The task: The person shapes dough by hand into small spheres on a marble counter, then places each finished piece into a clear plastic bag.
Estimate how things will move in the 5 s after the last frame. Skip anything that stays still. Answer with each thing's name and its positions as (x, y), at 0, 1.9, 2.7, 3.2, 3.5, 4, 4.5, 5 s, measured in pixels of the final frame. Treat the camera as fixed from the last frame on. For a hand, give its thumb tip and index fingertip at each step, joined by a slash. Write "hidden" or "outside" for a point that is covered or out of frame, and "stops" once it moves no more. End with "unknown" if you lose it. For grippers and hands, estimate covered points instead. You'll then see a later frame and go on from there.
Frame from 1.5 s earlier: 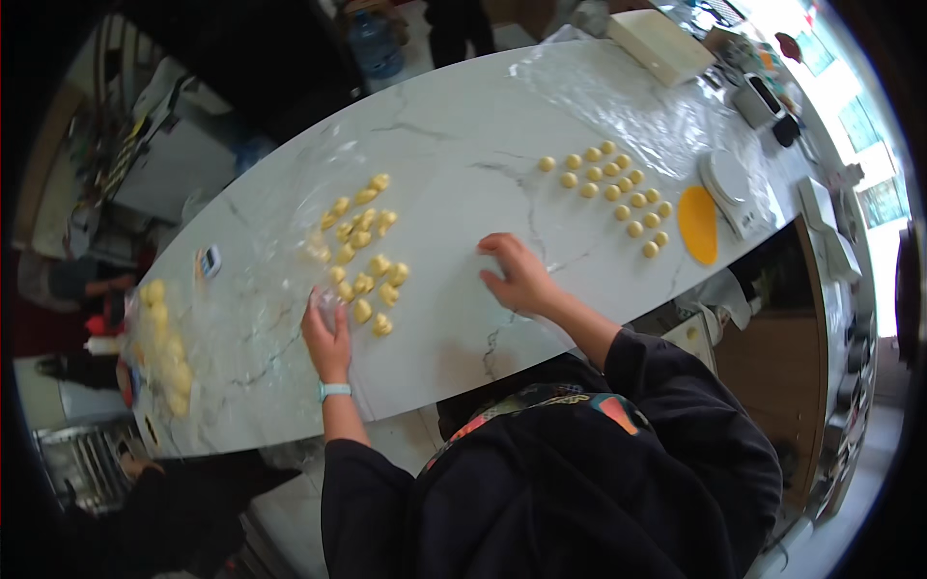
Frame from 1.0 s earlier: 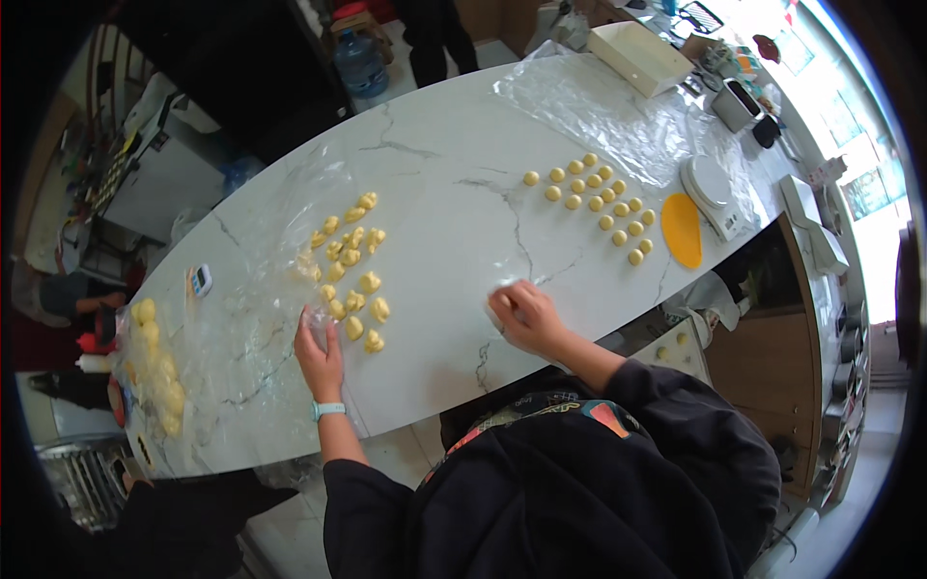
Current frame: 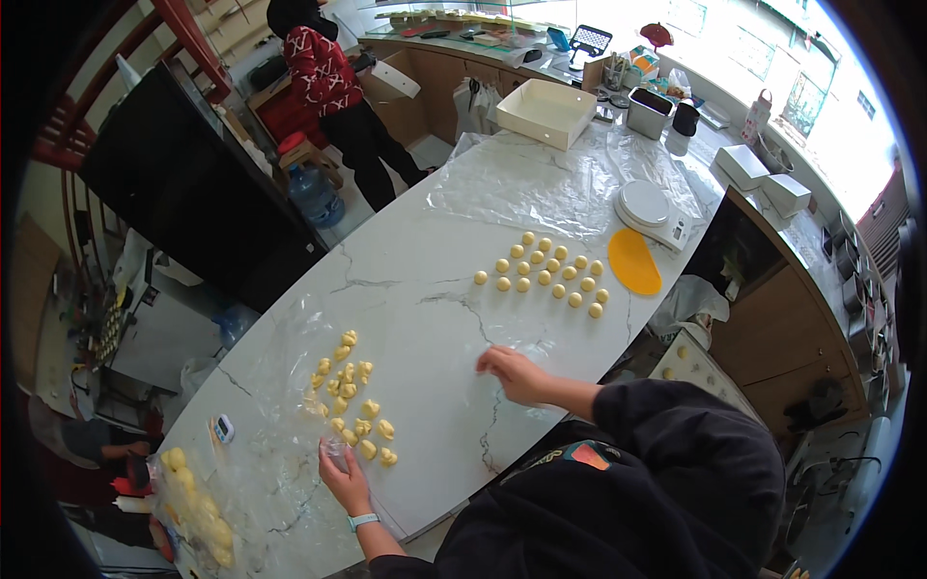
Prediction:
small yellow dough piece: (494, 366) (506, 381) (533, 299) stops
small yellow dough piece: (371, 410) (371, 410) (371, 410) (373, 406) (499, 399) (514, 375) (492, 388) (520, 399)
right hand: (493, 372)/(482, 371) (506, 385)/(497, 374) (526, 316)/(518, 281) (388, 411)/(373, 408) (507, 397)/(500, 384) (531, 388)/(510, 390) (497, 393)/(487, 394) (515, 403)/(505, 411)

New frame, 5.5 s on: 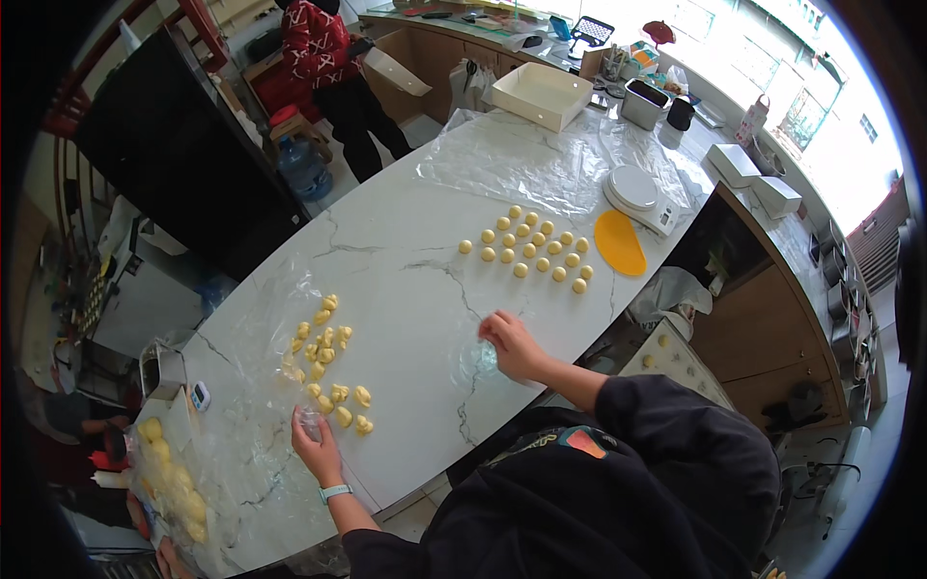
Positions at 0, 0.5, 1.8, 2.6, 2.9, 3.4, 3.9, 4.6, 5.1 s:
small yellow dough piece: (494, 333) (470, 343) (534, 282) stops
small yellow dough piece: (362, 397) (362, 397) (362, 397) (485, 356) (495, 369) (483, 330) (457, 337) (472, 323) (464, 347)
right hand: (495, 336)/(484, 334) (477, 347)/(464, 344) (468, 362)/(455, 337) (488, 362)/(481, 349) (500, 375)/(481, 377) (485, 335)/(475, 335) (471, 340)/(455, 340) (477, 326)/(463, 329) (468, 352)/(456, 354)

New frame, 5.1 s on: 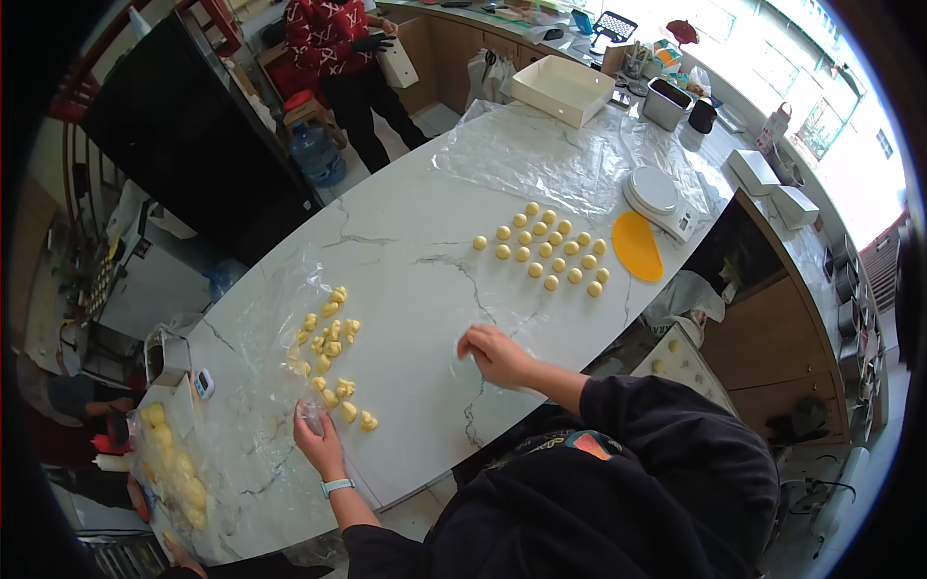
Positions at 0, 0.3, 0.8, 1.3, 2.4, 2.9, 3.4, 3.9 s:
small yellow dough piece: (475, 346) (478, 325) (508, 330) (564, 295) stops
small yellow dough piece: (368, 420) (368, 420) (368, 420) (368, 420) (513, 347) (479, 324) (474, 354) (491, 340)
right hand: (479, 350)/(466, 352) (486, 331)/(476, 330) (511, 338)/(509, 309) (499, 365)/(488, 344) (512, 361)/(500, 360) (476, 333)/(464, 335) (476, 369)/(460, 370) (490, 352)/(474, 349)

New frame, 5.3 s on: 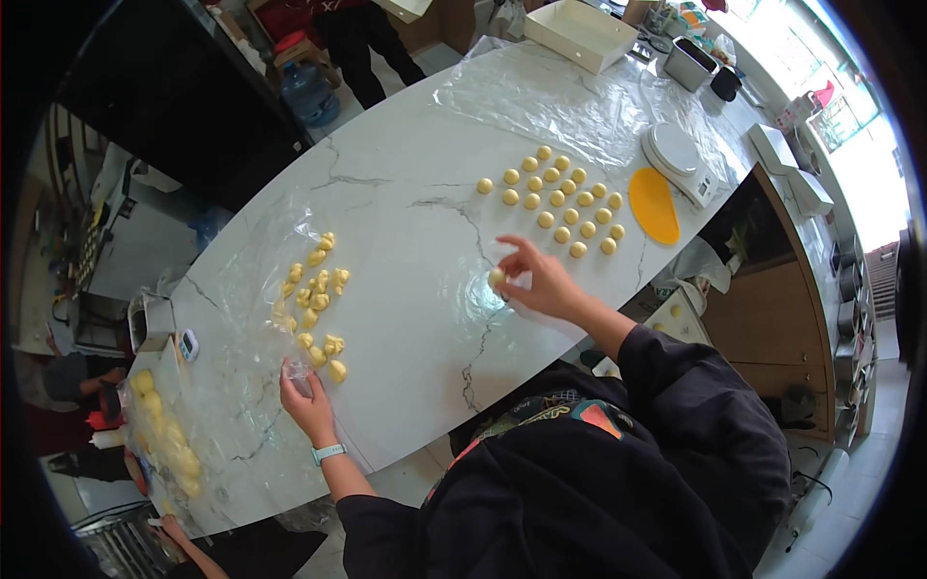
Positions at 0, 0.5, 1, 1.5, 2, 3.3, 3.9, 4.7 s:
small yellow dough piece: (497, 278) (474, 209) stops
small yellow dough piece: (333, 345) (333, 345) (333, 345) (333, 345) (333, 345) (333, 345) (334, 341) (470, 310)
clear plastic bag: (540, 103) (540, 106) (538, 104) (525, 159) (587, 133) (598, 164) (599, 186) (599, 186)
right hand: (500, 292)/(494, 246) (514, 166)/(516, 160) (603, 142)/(606, 144) (614, 217)/(617, 215) (663, 69)/(673, 72) (604, 251)/(602, 244) (373, 368)/(350, 349) (478, 313)/(459, 313)

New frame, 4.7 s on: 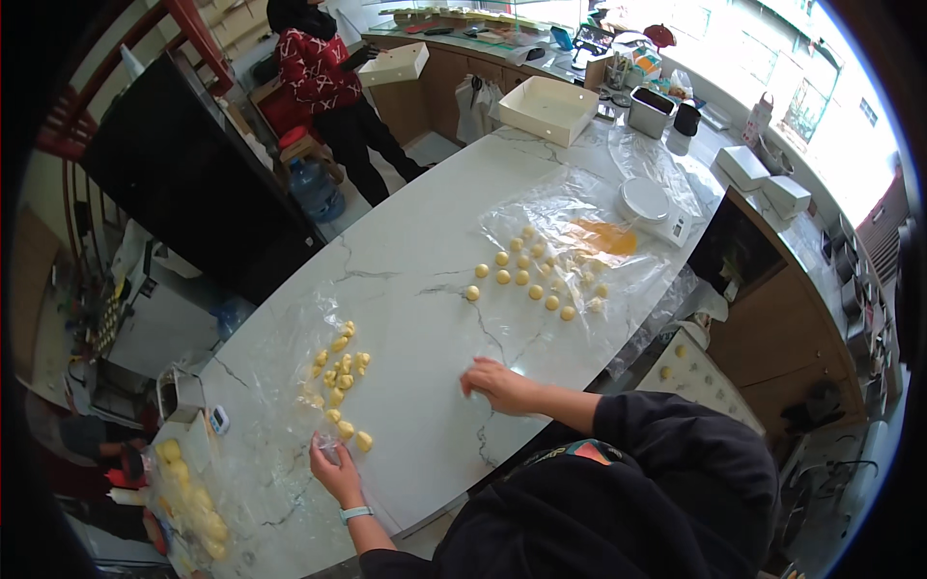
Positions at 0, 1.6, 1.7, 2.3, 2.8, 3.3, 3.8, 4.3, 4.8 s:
small yellow dough piece: (478, 381) (505, 363) (500, 339) (496, 366) (508, 346) (502, 357) (490, 290) stops
small yellow dough piece: (364, 441) (364, 441) (364, 441) (364, 441) (364, 441) (364, 441) (364, 441) (364, 444) (502, 393)
right hand: (487, 384)/(469, 385) (498, 370)/(487, 371) (500, 344)/(489, 341) (497, 370)/(487, 372) (509, 356)/(498, 352) (507, 364)/(498, 328) (495, 304)/(488, 273) (378, 442)/(359, 440) (504, 402)/(498, 387)

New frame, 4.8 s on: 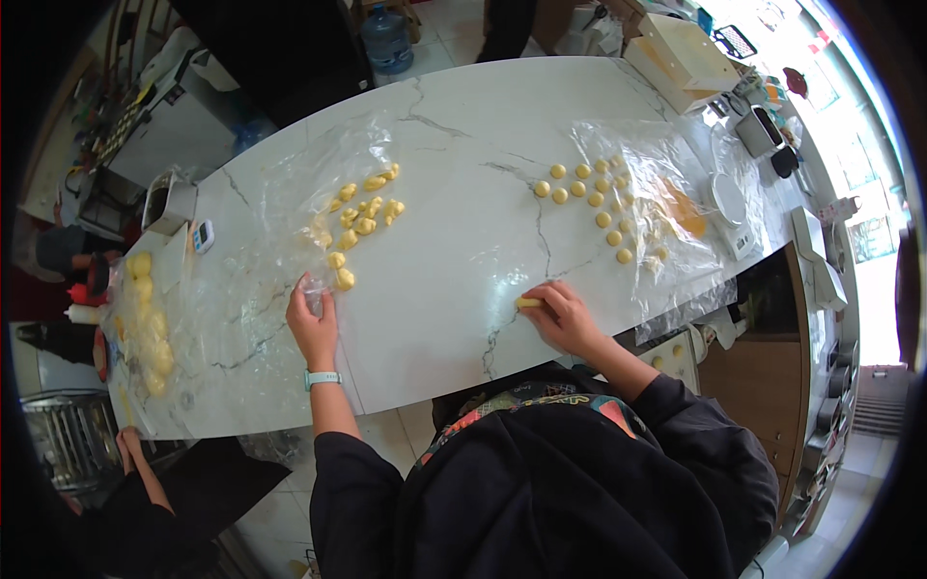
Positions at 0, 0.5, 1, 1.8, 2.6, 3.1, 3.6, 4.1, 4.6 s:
small yellow dough piece: (529, 303) (550, 280) (535, 243) (527, 250) (524, 272) (549, 302) (545, 292) (579, 209) (577, 210)
right hand: (524, 313)/(525, 295) (554, 289)/(536, 275) (538, 252)/(532, 243) (532, 256)/(522, 240) (522, 273)/(514, 262) (542, 305)/(537, 296) (543, 307)/(558, 262) (577, 217)/(586, 182) (392, 221)/(382, 209)

